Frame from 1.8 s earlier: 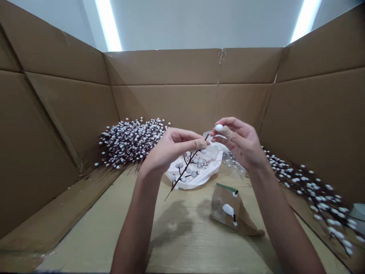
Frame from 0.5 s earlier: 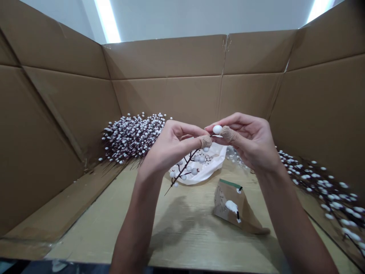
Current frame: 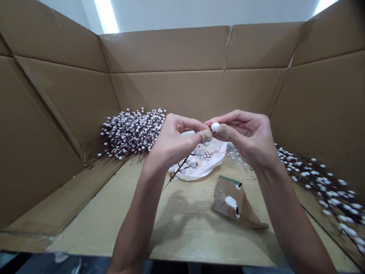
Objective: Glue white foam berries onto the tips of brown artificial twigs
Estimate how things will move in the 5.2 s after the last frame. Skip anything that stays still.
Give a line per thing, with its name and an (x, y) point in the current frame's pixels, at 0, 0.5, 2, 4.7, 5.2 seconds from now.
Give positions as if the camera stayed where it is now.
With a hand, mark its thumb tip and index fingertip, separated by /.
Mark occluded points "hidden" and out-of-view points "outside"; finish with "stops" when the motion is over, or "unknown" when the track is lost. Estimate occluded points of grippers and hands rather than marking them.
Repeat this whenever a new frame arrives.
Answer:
brown twig with white berries: (186, 160) (191, 159) (137, 90) hidden hidden
white foam berry: (215, 127) (214, 125) (134, 62) hidden hidden
left hand: (212, 135)/(219, 136) (217, 136)/(218, 136) outside unknown
right hand: (216, 129)/(213, 126) (223, 121)/(213, 118) (135, 119)/(137, 123) (261, 115)/(267, 123) (279, 164)/(267, 161)

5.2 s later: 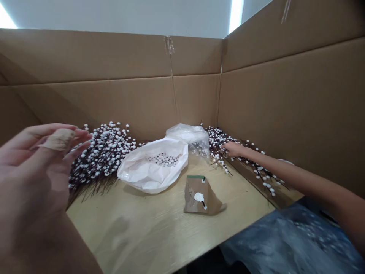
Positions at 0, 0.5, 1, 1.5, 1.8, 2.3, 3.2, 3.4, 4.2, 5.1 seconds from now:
brown twig with white berries and bare tips: hidden (224, 130) (203, 125) (175, 149) (159, 161) (161, 164) (166, 164) stops
right hand: (229, 154)/(222, 153) (225, 134)/(226, 133) (205, 125)/(209, 124) (175, 146)/(179, 143) (181, 160)/(179, 154) (187, 167)/(187, 168) (188, 170)/(189, 170) (188, 170)/(189, 171) (186, 171)/(188, 172) (189, 166)/(189, 166)

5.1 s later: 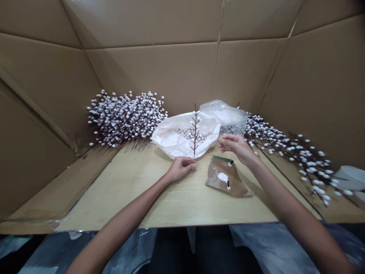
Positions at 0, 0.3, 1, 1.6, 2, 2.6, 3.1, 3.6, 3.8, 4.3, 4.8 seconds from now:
small black glue applicator stick: (228, 183) (228, 183) (228, 182) (233, 167) (221, 130) (210, 130) stops
right hand: (219, 140)/(218, 141) (242, 138)/(241, 139) (229, 183)/(225, 185) (235, 170)/(235, 167) (224, 132)/(223, 129) (213, 133)/(214, 132) (213, 136)/(209, 135) (214, 135)/(210, 134) stops

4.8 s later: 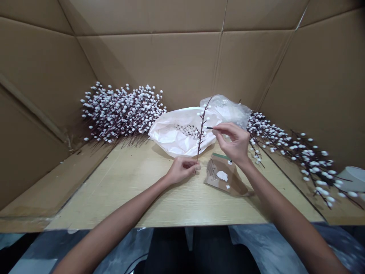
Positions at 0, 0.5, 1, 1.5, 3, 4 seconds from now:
brown twig with white berries and bare tips: (201, 130) (201, 130) (200, 130) (201, 128) (199, 127) (191, 124)
small black glue applicator stick: (210, 128) (210, 128) (215, 123) (231, 170) (227, 181) (227, 181)
left hand: (202, 167)/(200, 167) (201, 167)/(200, 169) (201, 167)/(200, 168) (200, 166)/(200, 166) (202, 167)/(201, 169) (195, 162)/(199, 161)
right hand: (217, 132)/(212, 130) (216, 133)/(211, 131) (220, 125)/(220, 124) (240, 170)/(231, 171) (212, 147)/(211, 139) (184, 129)/(187, 131)

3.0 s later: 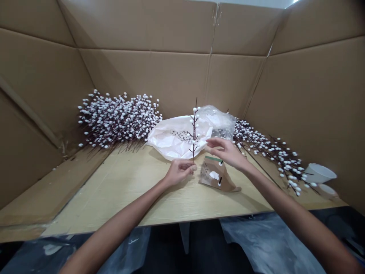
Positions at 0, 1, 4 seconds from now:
brown twig with white berries and bare tips: (194, 132) (187, 130) (275, 71)
left hand: (197, 167)/(196, 169) (191, 164)/(194, 162) unknown
right hand: (206, 149)/(205, 143) (183, 134)/(185, 136) (267, 82)/(269, 86)

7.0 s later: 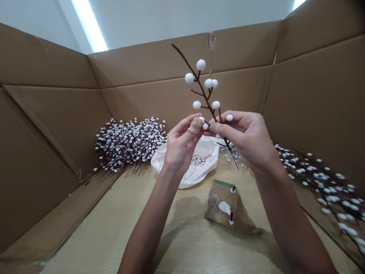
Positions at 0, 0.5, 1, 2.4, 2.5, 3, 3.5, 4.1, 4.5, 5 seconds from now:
brown twig with white berries and bare tips: (208, 103) (209, 106) (207, 103) (202, 105) (201, 106) (200, 111) (199, 110) (223, 102) (206, 107) (195, 103)
white foam berry: (201, 119) (203, 121) (202, 120) (201, 124) (200, 124) (201, 125) (195, 123) (212, 105) (197, 106) (186, 103)
left hand: (201, 121)/(199, 117) (200, 121)/(200, 116) (202, 121)/(200, 117) (198, 124)/(200, 121) (197, 124)/(200, 121) (200, 126)/(200, 123) (189, 122)/(193, 119) (220, 165)/(221, 161) (215, 155)/(213, 157) (203, 153)/(204, 154)
right hand: (209, 124)/(213, 131) (208, 125)/(214, 135) (207, 124)/(211, 134) (204, 128)/(201, 133) (203, 129)/(200, 133) (202, 130)/(198, 133) (200, 129)/(199, 134) (217, 112)/(215, 117) (213, 113)/(209, 120) (195, 132)/(183, 135)

